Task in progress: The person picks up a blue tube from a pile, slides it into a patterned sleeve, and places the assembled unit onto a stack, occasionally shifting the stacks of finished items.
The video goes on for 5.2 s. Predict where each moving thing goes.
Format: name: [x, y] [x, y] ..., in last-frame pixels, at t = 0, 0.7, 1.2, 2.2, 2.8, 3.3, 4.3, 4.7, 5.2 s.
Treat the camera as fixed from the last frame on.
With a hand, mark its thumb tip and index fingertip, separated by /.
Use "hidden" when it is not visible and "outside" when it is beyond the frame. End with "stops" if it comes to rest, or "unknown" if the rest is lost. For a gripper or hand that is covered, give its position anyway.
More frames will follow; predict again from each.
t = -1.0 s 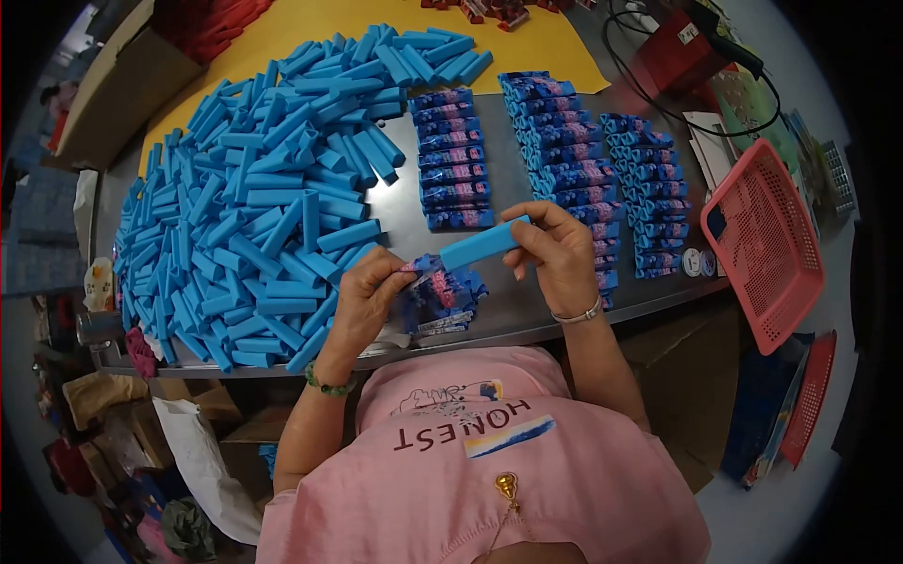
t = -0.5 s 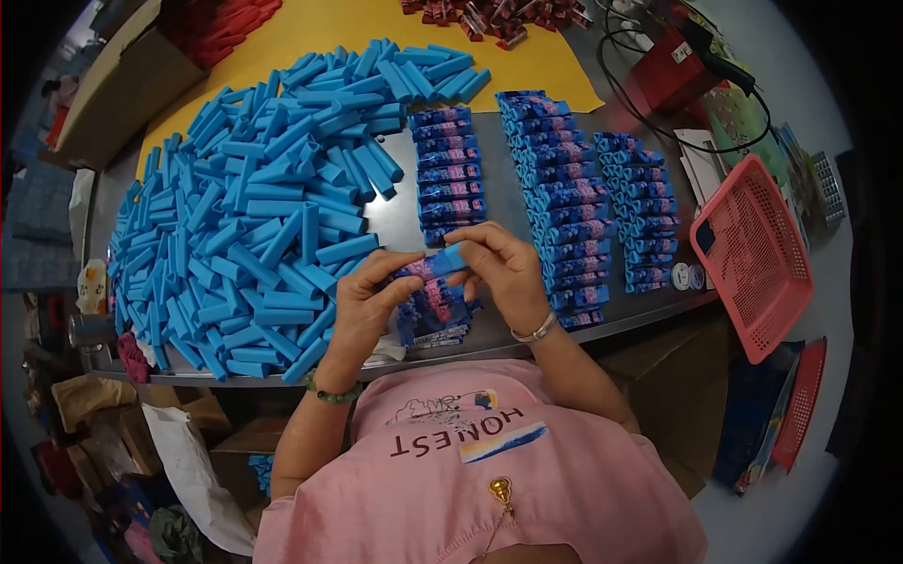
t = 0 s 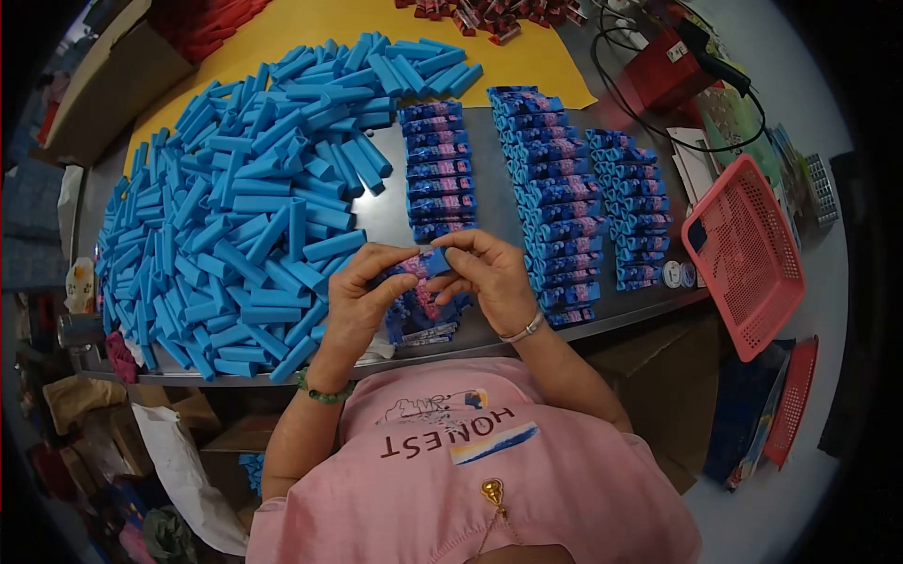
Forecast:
blue tube: [422, 264] [441, 225] [444, 248] [444, 238] stops
blue and pink patterned sleeve: [413, 266] [441, 225] [444, 248] [444, 238] stops
blue tube: [334, 245] [334, 245] [339, 244] [387, 257] [410, 277] [463, 258] [461, 259] [418, 252] [413, 260]
blue and pink patterned sleeve: hidden hidden hidden hidden hidden [416, 296] [400, 281] [398, 261] [408, 262]
left hand: [414, 281]/[417, 256] [336, 266]/[334, 243] [325, 257]/[325, 240] [412, 282]/[410, 243] [396, 298]/[413, 268] [412, 310]/[404, 298] [387, 294]/[385, 289] [395, 278]/[398, 256] [400, 280]/[399, 252]
right hand: [448, 253]/[435, 240] [472, 227]/[474, 216] [474, 247]/[476, 239] [421, 267]/[411, 257] [428, 298]/[411, 277] [484, 258]/[481, 240] [484, 243]/[481, 232] [457, 234]/[442, 224] [443, 246]/[434, 226]

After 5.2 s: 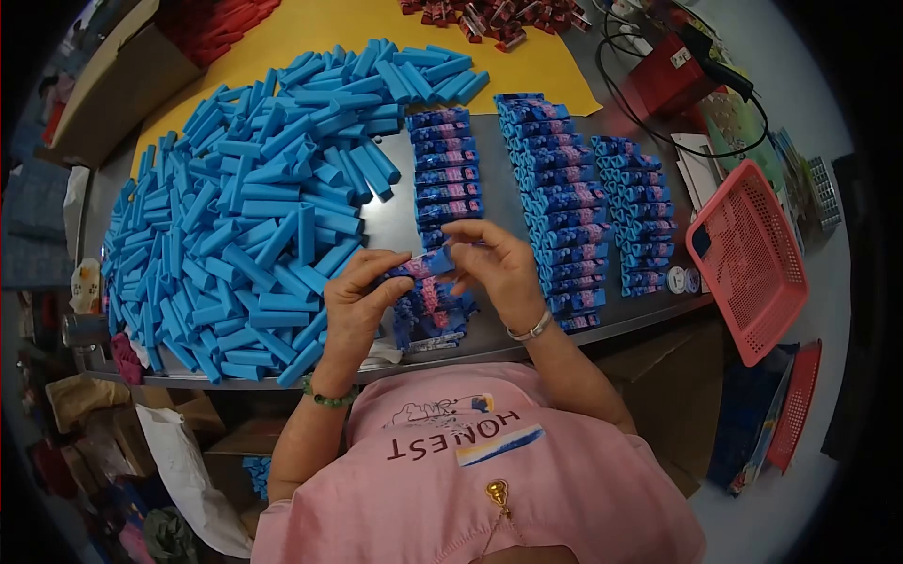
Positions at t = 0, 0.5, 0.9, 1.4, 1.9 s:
blue tube: [422, 266] [447, 166] stops
blue and pink patterned sleeve: [418, 268] [447, 166] stops
blue tube: [371, 171] [371, 171] [374, 165] [399, 239] [417, 279]
left hand: [409, 286]/[408, 259] [356, 189]/[364, 172] [371, 184]/[383, 175] [383, 261]/[379, 238] [387, 294]/[404, 283]
right hand: [452, 252]/[443, 233] [475, 164]/[474, 155] [468, 188]/[470, 176] [437, 236]/[433, 215] [434, 282]/[423, 250]

